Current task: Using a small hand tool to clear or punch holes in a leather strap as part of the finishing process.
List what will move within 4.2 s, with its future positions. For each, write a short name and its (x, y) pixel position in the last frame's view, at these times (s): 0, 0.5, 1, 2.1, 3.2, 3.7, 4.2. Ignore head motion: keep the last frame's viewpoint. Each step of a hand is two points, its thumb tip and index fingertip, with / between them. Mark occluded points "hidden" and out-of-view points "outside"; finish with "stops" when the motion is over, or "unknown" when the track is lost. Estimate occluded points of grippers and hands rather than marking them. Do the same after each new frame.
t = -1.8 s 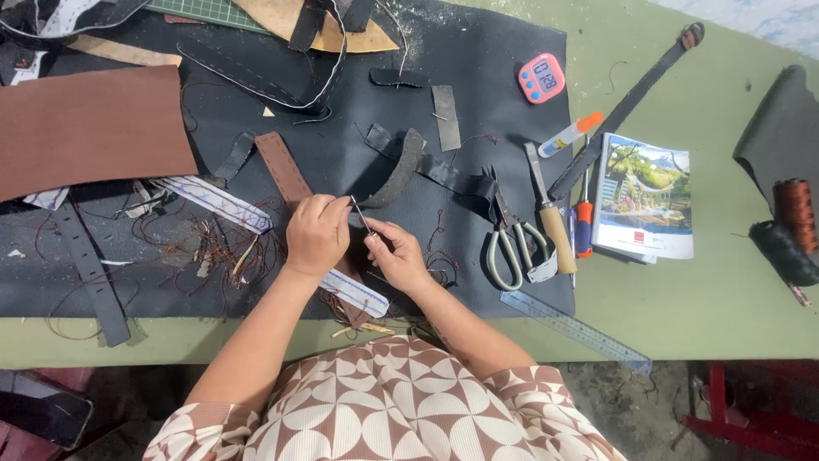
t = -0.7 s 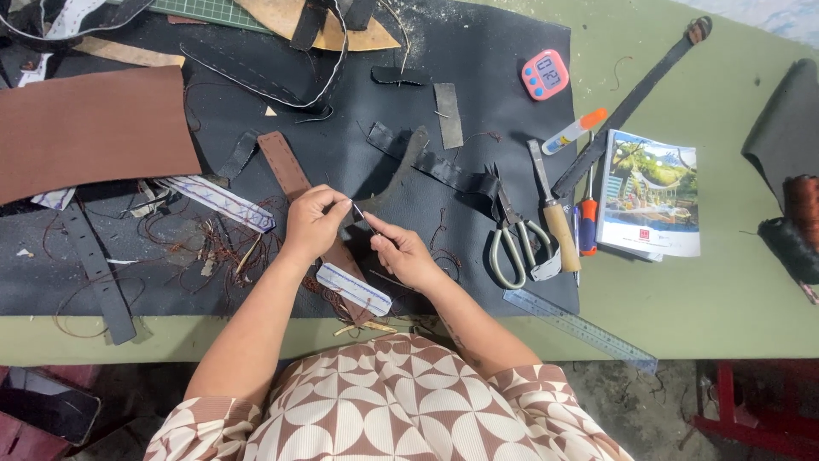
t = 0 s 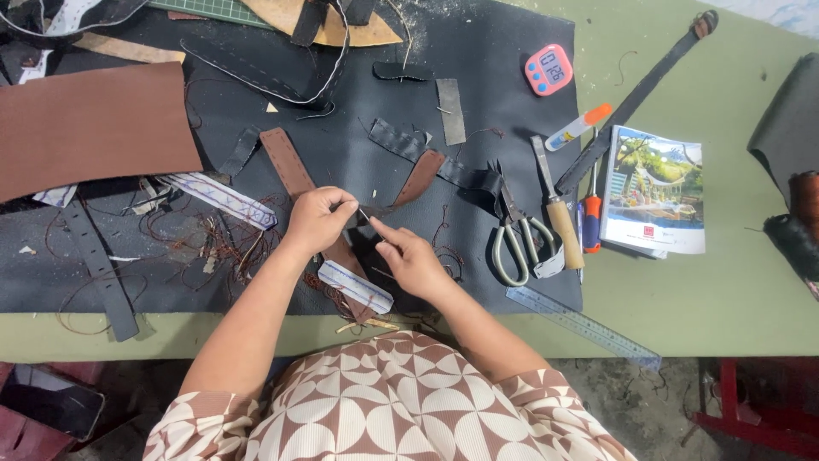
small wooden-handled awl tool: (383, 236) (388, 253) (384, 248) (381, 240) (433, 232) (403, 253) (453, 240)
brown leather strap with dark backing: (367, 210) (367, 207) (367, 205) (366, 208) (368, 196) (338, 192) (403, 202)
left hand: (350, 202)/(356, 208) (349, 197)/(358, 204) (351, 198)/(357, 208) (351, 200)/(355, 210) (348, 196)/(355, 204) (323, 193)/(324, 170) (380, 219)/(386, 199)
right hand: (383, 245)/(374, 221) (386, 245)/(374, 227) (381, 257)/(376, 240) (376, 248)/(371, 233) (432, 214)/(424, 198) (362, 270)/(383, 218) (434, 229)/(432, 214)

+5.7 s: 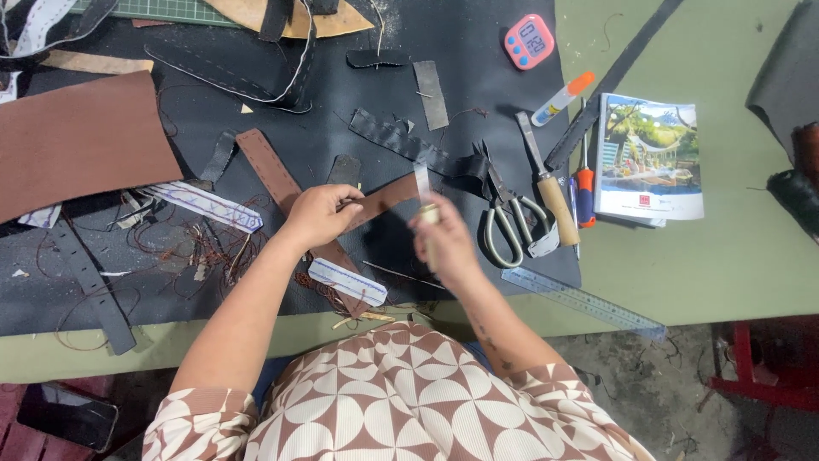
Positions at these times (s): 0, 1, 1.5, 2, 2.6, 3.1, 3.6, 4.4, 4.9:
small wooden-handled awl tool: (429, 215) (385, 238) (385, 239) (385, 237) (384, 236) (381, 233) (383, 232) (376, 228) (376, 229)
left hand: (357, 204)/(363, 194) (348, 206)/(360, 195) (348, 207)/(360, 195) (351, 217)/(361, 196) (350, 213)/(361, 193) (357, 207)/(361, 197) (360, 196)/(352, 206) stops
right hand: (421, 225)/(422, 195) (390, 248)/(381, 228) (390, 248)/(380, 227) (391, 246)/(380, 226) (391, 244)/(380, 225) (384, 240)/(376, 219) (381, 238)/(374, 217) (375, 233)/(367, 215) (377, 233)/(367, 213)

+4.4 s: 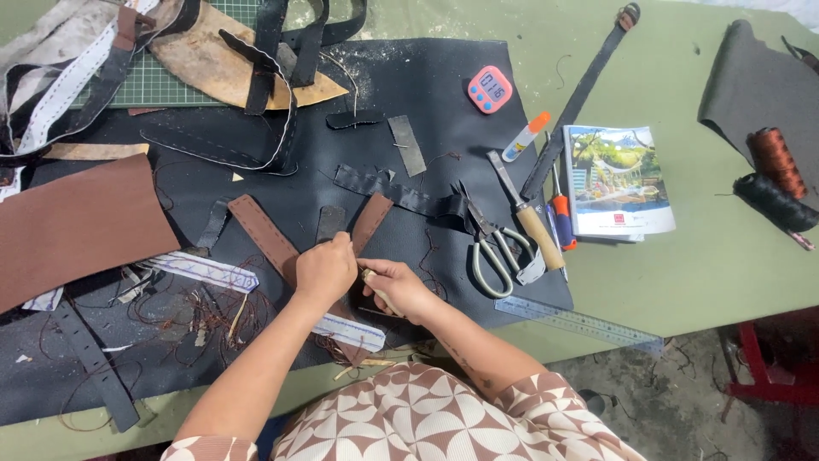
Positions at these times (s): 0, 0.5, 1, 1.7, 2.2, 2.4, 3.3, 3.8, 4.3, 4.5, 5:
small wooden-handled awl tool: (369, 274) (369, 275) (381, 275) (373, 270) (373, 269) (372, 272) (359, 269) (356, 267) (365, 252) (375, 255) (375, 264)
left hand: (348, 246)/(342, 255) (348, 245)/(342, 253) (356, 247)/(350, 245) (346, 241)/(349, 242) (347, 242)/(348, 243) (348, 241)/(349, 243) (336, 236)/(334, 242) (338, 238)/(336, 244) (328, 234)/(331, 224) (331, 240)/(335, 239) (355, 251)/(353, 252)
right hand: (368, 279)/(359, 262) (369, 279)/(358, 260) (380, 287)/(377, 263) (380, 282)/(373, 260) (377, 279)/(369, 259) (375, 280)/(367, 260) (358, 271)/(345, 252) (353, 265)/(343, 251) (370, 258)/(359, 237) (379, 261)/(367, 244) (371, 271)/(371, 258)

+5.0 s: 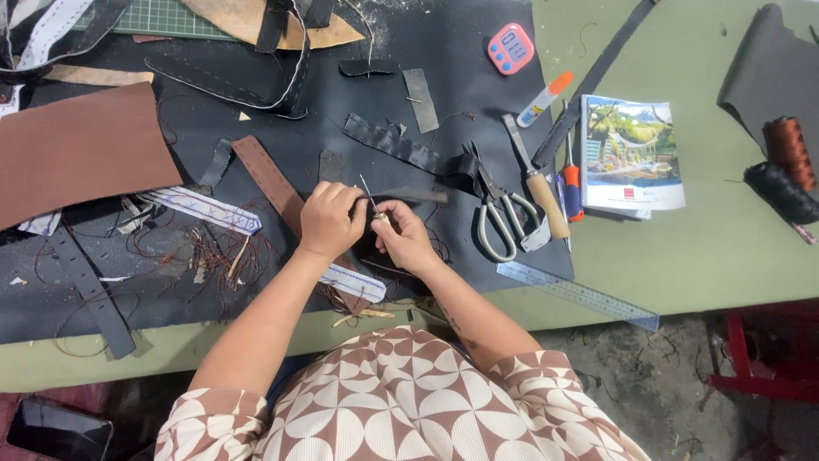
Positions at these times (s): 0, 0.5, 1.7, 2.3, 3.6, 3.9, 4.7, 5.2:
small wooden-handled awl tool: (380, 216) (380, 221) (377, 223) (375, 220) (354, 200) (353, 201) (354, 202) (358, 206)
brown leather strap with dark backing: (358, 200) (358, 205) (357, 195) (351, 189) (335, 181) stops
left hand: (362, 197)/(360, 198) (360, 199)/(361, 189) (358, 198)/(362, 185) (355, 194)/(359, 184) (329, 185)/(332, 168) stops
right hand: (376, 222)/(376, 210) (378, 222)/(371, 204) (376, 226)/(371, 207) (372, 223)/(365, 212) (355, 205)/(343, 182) stops

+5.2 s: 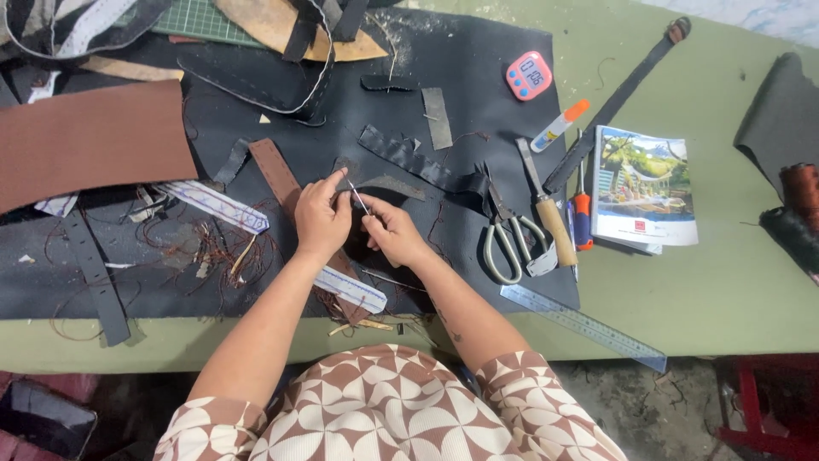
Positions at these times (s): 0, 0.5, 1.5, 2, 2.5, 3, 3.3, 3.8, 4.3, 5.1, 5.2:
left hand: (346, 193)/(346, 170) (349, 193)/(349, 172) (327, 107)/(330, 82) (348, 176)/(352, 188) (356, 172)/(358, 175) (366, 173)/(368, 173) (354, 164)/(356, 164) (363, 202)/(365, 143) (358, 189)/(368, 177) (366, 194)/(369, 155) (363, 192)/(372, 172)

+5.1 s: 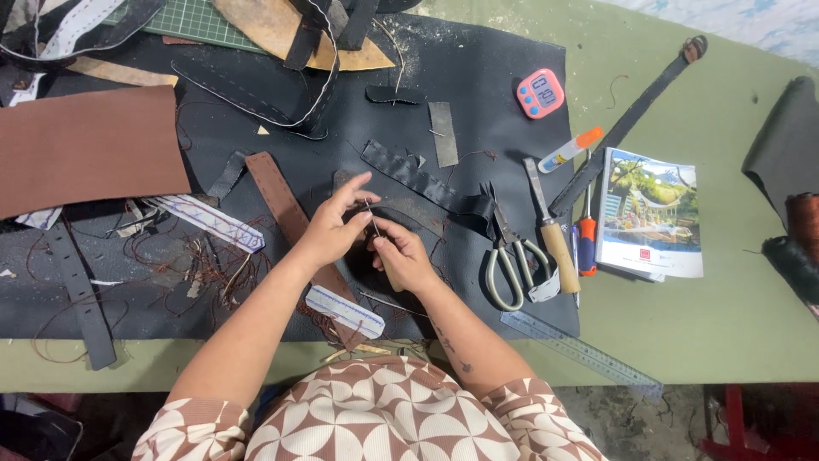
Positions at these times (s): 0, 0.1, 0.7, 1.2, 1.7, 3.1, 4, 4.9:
small wooden-handled awl tool: (379, 237) (378, 236) (377, 239) (378, 240) (392, 249) (394, 253) (384, 242) (380, 244)
left hand: (367, 216)/(372, 175) (363, 213)/(374, 192) (360, 207)/(355, 230) (356, 202)/(349, 231) (353, 203)/(351, 194) (356, 202)/(362, 207) stops

